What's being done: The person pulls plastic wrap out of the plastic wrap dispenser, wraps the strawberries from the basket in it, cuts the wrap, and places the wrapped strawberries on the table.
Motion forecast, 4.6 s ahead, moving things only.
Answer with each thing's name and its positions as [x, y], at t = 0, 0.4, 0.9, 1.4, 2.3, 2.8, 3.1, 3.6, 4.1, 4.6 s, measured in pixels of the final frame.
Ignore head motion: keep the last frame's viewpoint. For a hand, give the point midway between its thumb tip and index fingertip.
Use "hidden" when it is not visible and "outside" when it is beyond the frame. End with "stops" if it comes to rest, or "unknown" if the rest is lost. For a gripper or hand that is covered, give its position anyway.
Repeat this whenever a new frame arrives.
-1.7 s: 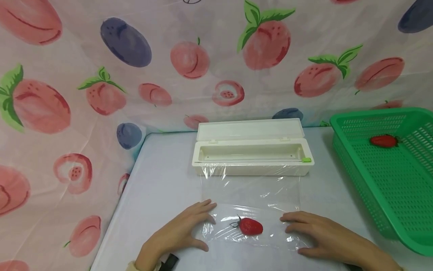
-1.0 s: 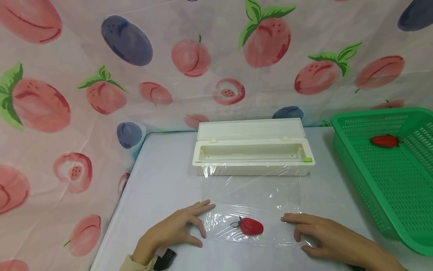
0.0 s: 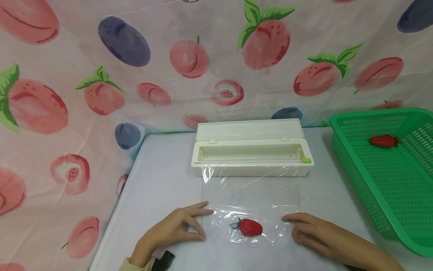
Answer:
red strawberry: [250, 227] [251, 229] [251, 219] [255, 211] [254, 205] [254, 204] [254, 202] stops
clear plastic wrap sheet: [251, 210] [252, 210] [251, 205] [251, 201] [250, 198] stops
left hand: [206, 239] [204, 234] [207, 215] [205, 207] [205, 193] [205, 193] [206, 192] [208, 191] [207, 193] [203, 192]
right hand: [294, 241] [295, 233] [296, 226] [298, 210] [292, 197] [290, 197] [291, 196] [291, 196] [293, 191] [296, 191]

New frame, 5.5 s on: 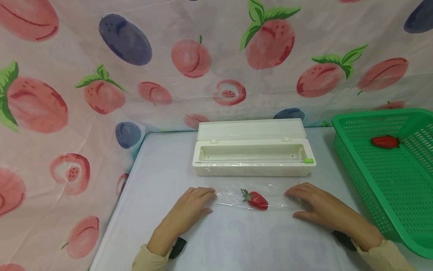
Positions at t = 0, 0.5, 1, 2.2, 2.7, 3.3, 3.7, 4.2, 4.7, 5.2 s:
red strawberry: [257, 200] [256, 198] [256, 197] [254, 182] stops
clear plastic wrap sheet: [252, 196] [251, 194] [252, 193] [251, 183] [252, 182] [252, 183] [252, 184] [253, 185] [258, 186] [258, 186]
left hand: [215, 202] [216, 198] [213, 195] [211, 181] [209, 179] [211, 181] [209, 181] [210, 183] [202, 178] [208, 170]
right hand: [290, 205] [290, 203] [292, 199] [292, 181] [293, 179] [294, 181] [298, 181] [301, 182] [306, 178] [311, 164]

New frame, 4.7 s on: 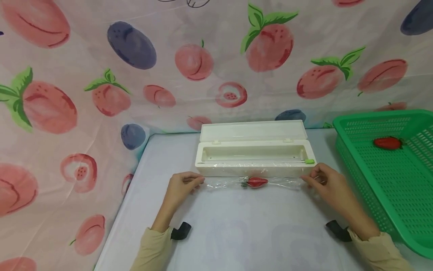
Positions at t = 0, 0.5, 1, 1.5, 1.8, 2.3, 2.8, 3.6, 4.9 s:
green slide cutter: [310, 161] [310, 161] [310, 161] [310, 161] [310, 161] [310, 161] [310, 162] [303, 162] [279, 162]
left hand: [205, 178] [210, 170] [239, 167] [269, 167] [286, 166] [308, 160] [313, 162] [305, 163] [275, 164]
right hand: [307, 178] [311, 165] [305, 159] [304, 159] [305, 159] stops

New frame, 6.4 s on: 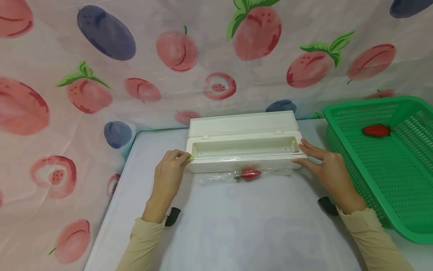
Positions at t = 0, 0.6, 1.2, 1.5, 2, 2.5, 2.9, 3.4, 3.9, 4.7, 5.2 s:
red strawberry: [250, 175] [250, 175] [250, 175] [250, 175] [255, 178] [255, 182] [255, 196] [256, 199] [255, 199] [252, 196] [251, 198]
clear plastic wrap sheet: [245, 175] [245, 175] [245, 175] [245, 175] [249, 176] [250, 179] [249, 189] [250, 195] [249, 195] [248, 190] [236, 189]
left hand: [193, 158] [191, 158] [199, 175] [207, 184] [207, 184] [205, 189] [203, 201] [206, 198] [209, 193] [208, 180] [208, 179]
right hand: [298, 153] [298, 153] [297, 153] [295, 153] [297, 158] [302, 164] [301, 170] [294, 171] [294, 172] [294, 165] [254, 203]

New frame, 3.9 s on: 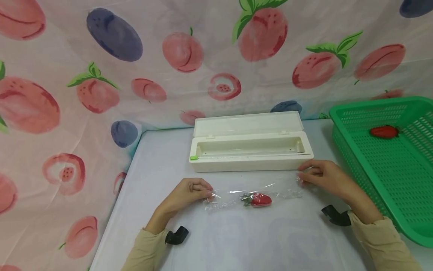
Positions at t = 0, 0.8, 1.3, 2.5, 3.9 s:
clear plastic wrap sheet: [254, 195] [253, 191] [240, 189] [238, 188] [243, 193]
left hand: [213, 192] [212, 180] [213, 179] [213, 177] [235, 188]
right hand: [299, 174] [299, 166] [259, 203] [254, 195] [251, 199]

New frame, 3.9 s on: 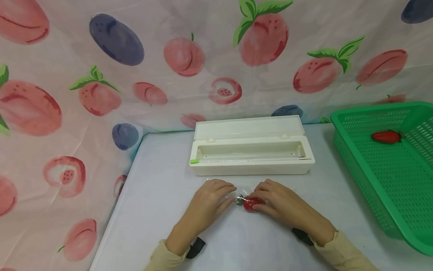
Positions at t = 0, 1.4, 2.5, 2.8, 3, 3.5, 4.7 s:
red strawberry: [252, 203] [251, 204] [253, 203] [254, 202] [254, 202] [255, 200] [260, 175]
clear plastic wrap sheet: [243, 197] [248, 205] [250, 203] [250, 203] [250, 202] [245, 201] [246, 169]
left hand: [235, 193] [242, 202] [249, 200] [250, 201] [250, 200] [237, 186] [245, 182]
right hand: [251, 204] [256, 205] [254, 200] [254, 203] [254, 203] [254, 202] [259, 176]

